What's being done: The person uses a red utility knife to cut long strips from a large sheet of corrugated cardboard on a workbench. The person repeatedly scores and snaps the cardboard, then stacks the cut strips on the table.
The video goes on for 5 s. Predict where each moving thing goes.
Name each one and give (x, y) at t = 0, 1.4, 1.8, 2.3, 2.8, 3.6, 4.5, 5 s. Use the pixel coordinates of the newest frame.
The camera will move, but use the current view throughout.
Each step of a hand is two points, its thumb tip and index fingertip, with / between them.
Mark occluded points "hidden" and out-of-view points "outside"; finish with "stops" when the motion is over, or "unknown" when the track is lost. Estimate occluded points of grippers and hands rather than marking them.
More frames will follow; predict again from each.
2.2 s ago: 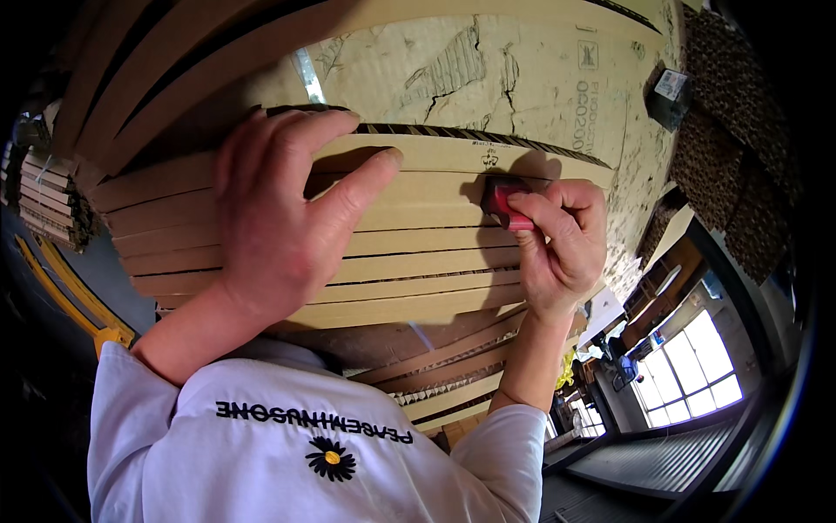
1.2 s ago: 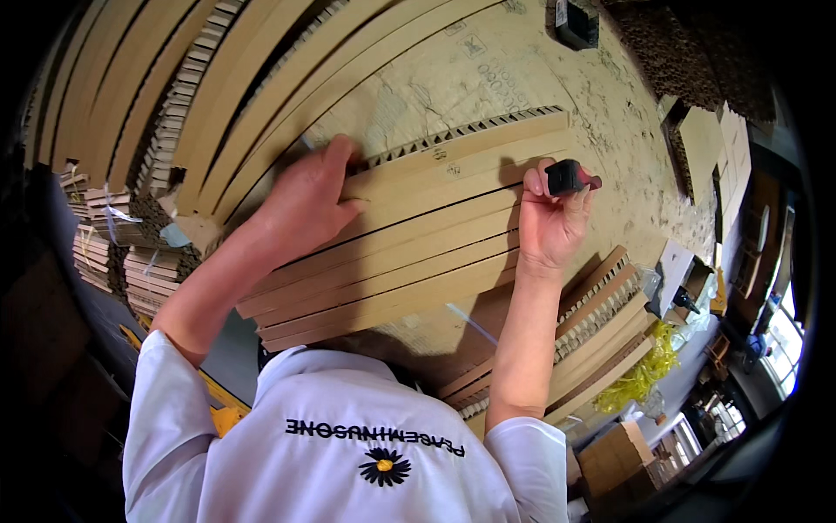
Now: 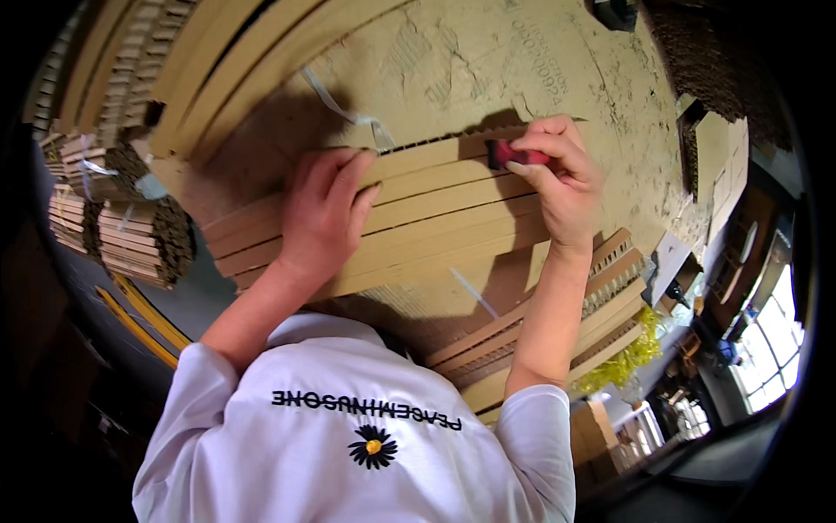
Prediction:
red and black hand stamp: (512, 156) (470, 143) (483, 133) (480, 142) (510, 182) (495, 170) (490, 170) (584, 201)
long cardboard strip: (398, 163) (411, 161) (435, 144) (412, 159) (392, 154) (300, 136) (300, 136) (339, 132)
long cardboard strip: (402, 187) (402, 187) (402, 187) (402, 187) (402, 187) (386, 185) (391, 185) (353, 140)
left hand: (366, 189)/(371, 159) (360, 189)/(359, 163) (381, 164)/(379, 142) (385, 162)/(382, 149) unknown
right hand: (510, 165)/(516, 145) (486, 162)/(471, 153) (475, 145)/(485, 139) (482, 153)/(481, 145) (507, 187)/(514, 176) (496, 177)/(496, 165) (493, 179)/(495, 166) (592, 209)/(596, 198)

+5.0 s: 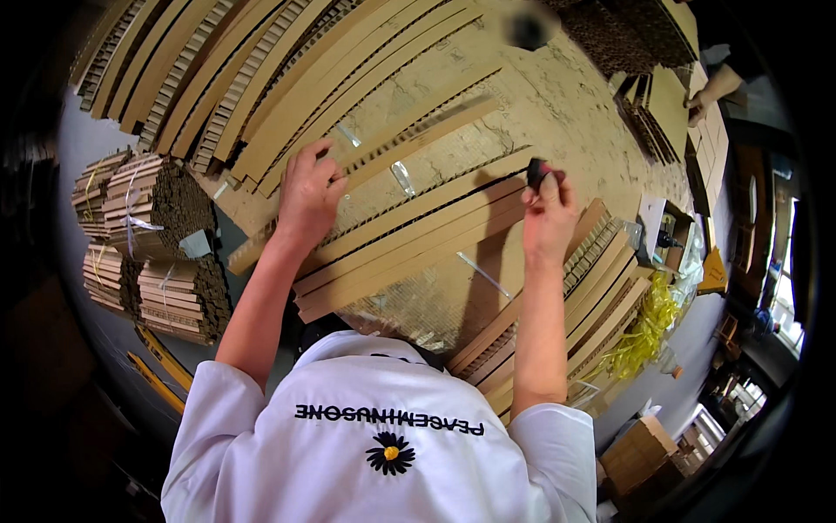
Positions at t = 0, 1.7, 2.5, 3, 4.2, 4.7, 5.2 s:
red and black hand stamp: (538, 174) (464, 184) (453, 189) (525, 179) (481, 190) (482, 196) (514, 170)
long cardboard strip: (408, 212) (401, 211) (414, 211) (290, 81) hidden hidden hidden
long cardboard strip: (413, 229) (413, 229) (413, 229) (413, 229) (408, 219) (407, 220) (409, 205)
left hand: (346, 183)/(338, 181) (381, 225)/(379, 212) (377, 220)/(371, 217) (289, 98)/(280, 86) (392, 235)/(393, 215) (393, 237)/(391, 215) (375, 209)/(374, 187)
right hand: (545, 176)/(547, 169) (467, 189)/(465, 182) (454, 196)/(458, 192) (514, 186)/(519, 179) (482, 195)/(479, 188) (484, 198)/(482, 191) (520, 178)/(522, 171)

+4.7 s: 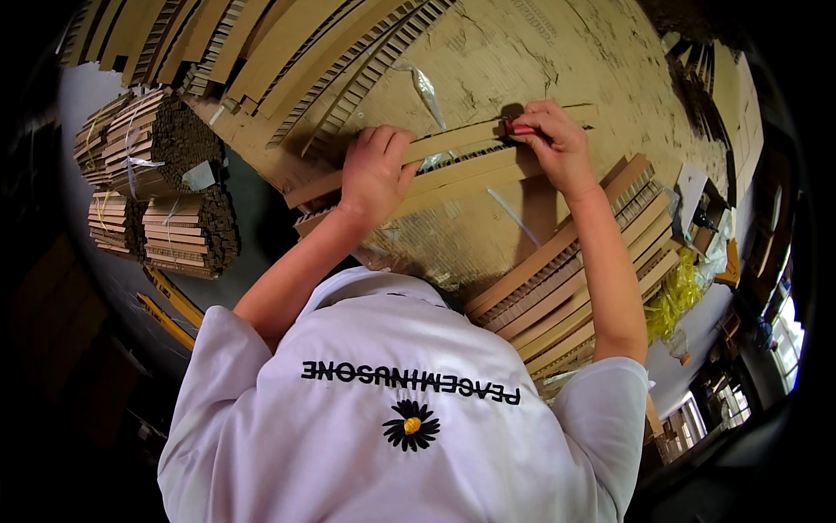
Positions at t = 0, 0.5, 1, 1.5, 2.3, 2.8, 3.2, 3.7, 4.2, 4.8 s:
red and black hand stamp: (519, 128) (561, 104) (534, 156) (529, 155) (529, 155) (531, 153) (554, 189) (530, 194) stops
long cardboard strip: (431, 145) (433, 123) hidden hidden hidden hidden hidden hidden hidden hidden
left hand: (412, 165)/(412, 139) (393, 131)/(393, 105) (417, 182)/(419, 169) (417, 178)/(419, 169) (416, 176)/(415, 169) (421, 172)/(414, 167) (369, 76)/(350, 36) (420, 216)/(427, 194) stops
right hand: (521, 131)/(519, 122) (567, 114)/(570, 106) (536, 162)/(535, 153) (531, 159)/(531, 149) (534, 159)/(530, 149) (538, 156)/(539, 147) (550, 191)/(556, 180) (529, 201)/(532, 192) stops

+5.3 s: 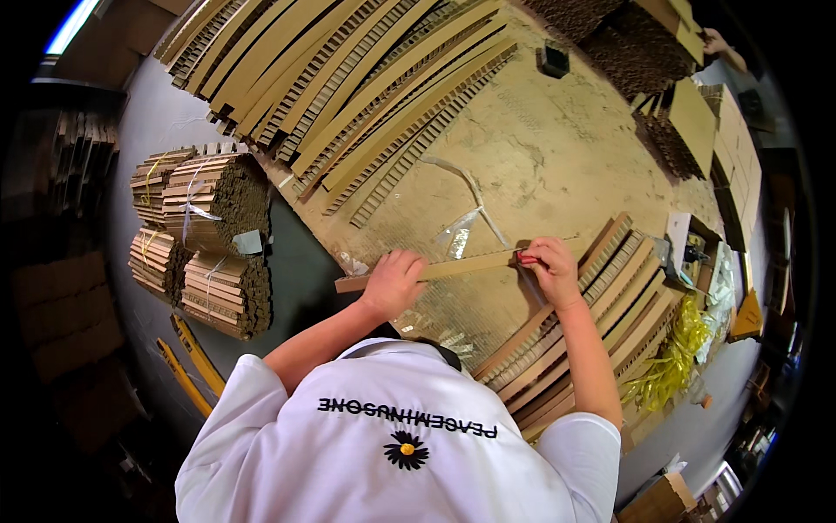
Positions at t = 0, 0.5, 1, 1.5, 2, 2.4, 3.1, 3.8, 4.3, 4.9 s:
red and black hand stamp: (525, 259) (615, 305) (573, 389) (559, 318) (543, 298) (533, 288) (531, 288) (558, 295) (539, 292) (535, 291)
long cardboard strip: (455, 268) (456, 236) hidden hidden hidden hidden hidden hidden hidden hidden
long cardboard strip: hidden hidden (551, 307) (522, 275) (492, 223) (475, 195) (491, 190) (435, 160) (440, 176) (440, 176)
long cardboard strip: hidden hidden hidden (545, 315) (515, 273) (508, 270) (508, 270) (508, 270) (489, 243) (503, 263)
long cardboard strip: hidden hidden hidden (549, 299) (526, 264) stops
left hand: (420, 286)/(426, 264) (391, 264)/(395, 246) (435, 165)/(437, 147) (508, 308)/(500, 280) (461, 239)/(469, 214) (443, 219)/(450, 194) (459, 230)/(462, 216) (431, 199)/(426, 171) (451, 246)/(444, 229) (477, 266)/(475, 251)
right hand: (528, 260)/(528, 255) (617, 310)/(622, 301) (574, 392)/(580, 386) (559, 318)/(566, 312) (542, 297)/(546, 289) (533, 293)/(539, 286) (531, 291)/(536, 281) (562, 302)/(562, 295) (544, 296)/(545, 291) (538, 293)/(538, 286)

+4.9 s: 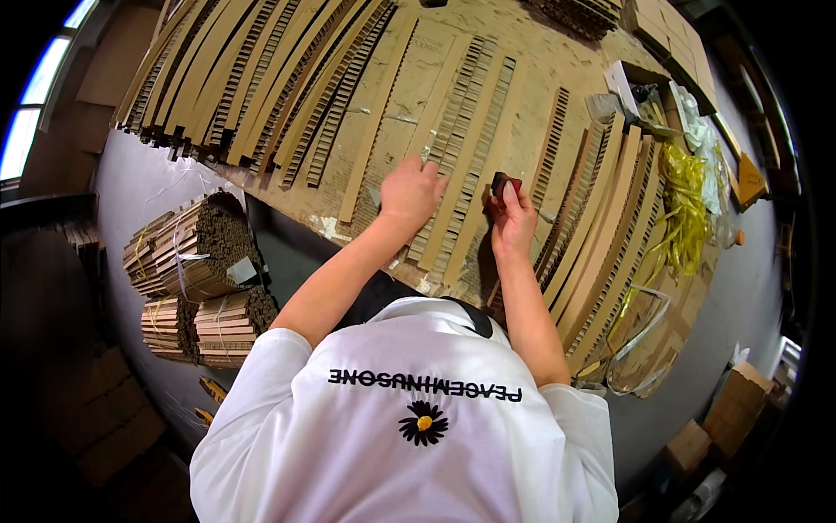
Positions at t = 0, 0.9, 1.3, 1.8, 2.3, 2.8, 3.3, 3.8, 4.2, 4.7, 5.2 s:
red and black hand stamp: (506, 186) (529, 195) (525, 199) (526, 201) (522, 200) (520, 194) (521, 197) (518, 196) (517, 196) (469, 174) (480, 179)
long cardboard strip: (374, 120) (374, 120) (374, 120) (374, 120) (374, 120) (371, 113) (374, 118) (375, 111) (420, 135) (400, 119) (403, 108)
long cardboard strip: (428, 124) (428, 124) (428, 124) (428, 124) (426, 130) (420, 146) (434, 132) (431, 147) (431, 147) (414, 126) (413, 111)
long cardboard strip: (449, 137) (449, 137) (449, 137) (449, 137) (450, 135) (446, 147) (446, 147) (446, 147) (446, 147) (426, 133) (419, 112)
long cardboard strip: (460, 150) (468, 155) (465, 150) (475, 151) (462, 158) (462, 158) (462, 158) (462, 158) (462, 158) (439, 148) (441, 131)
long cardboard strip: (481, 160) (481, 160) (483, 158) (478, 166) (478, 166) (478, 166) (478, 166) (478, 166) (478, 166) (452, 159) (456, 143)
left hand: (439, 183)/(432, 170) (482, 203)/(476, 197) (472, 203)/(475, 195) (453, 181)/(455, 169) (437, 176)/(429, 162) (373, 150)/(359, 131) (431, 169)/(426, 159) (373, 141)/(364, 121) (411, 175)/(411, 149) (415, 143)/(390, 121) (435, 138)/(392, 120)
right hand: (510, 185)/(508, 181) (534, 197)/(533, 192) (529, 199)/(528, 193) (527, 199)/(525, 194) (526, 199)/(524, 193) (526, 196)/(524, 193) (525, 196)/(523, 192) (522, 195)/(521, 191) (521, 196)/(521, 192) (470, 174)/(469, 168) (487, 182)/(482, 174)

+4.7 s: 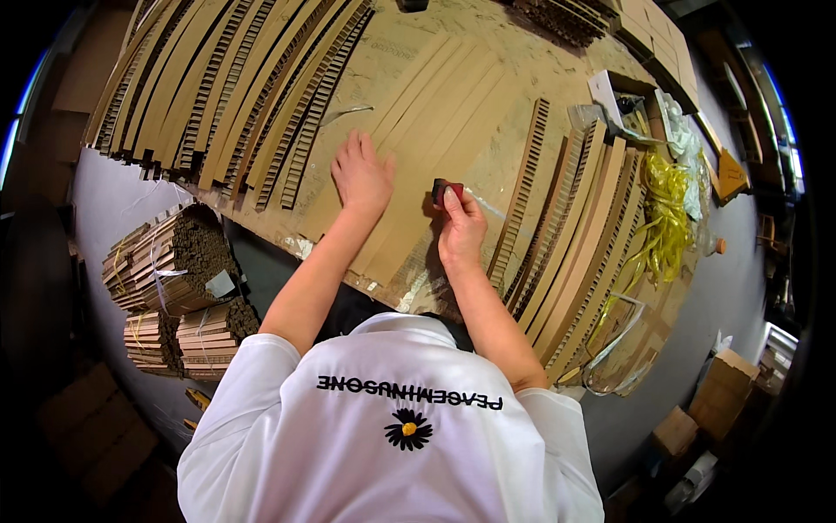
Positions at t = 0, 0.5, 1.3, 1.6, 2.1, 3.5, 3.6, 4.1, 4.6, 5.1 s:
red and black hand stamp: (447, 192) (458, 198) (410, 77) (408, 78) (406, 82) (433, 68) (430, 75) (419, 91) stops
long cardboard strip: (402, 154) (395, 131) (402, 141) stops
long cardboard strip: (415, 165) (418, 148) stops
left hand: (390, 159)/(365, 137) (411, 154)/(367, 137) (416, 177)/(370, 142) (416, 180)/(370, 143) (415, 180)/(368, 144) (413, 180)/(375, 142) (413, 180)/(375, 142) (415, 181)/(378, 143) (415, 179)/(388, 144) (406, 171)/(398, 153)
right hand: (448, 192)/(446, 186) (465, 200)/(460, 192) (414, 79)/(409, 72) (412, 81)/(406, 75) (410, 85)/(403, 77) (434, 74)/(430, 64) (432, 79)/(428, 69) (424, 99)/(416, 87) stops

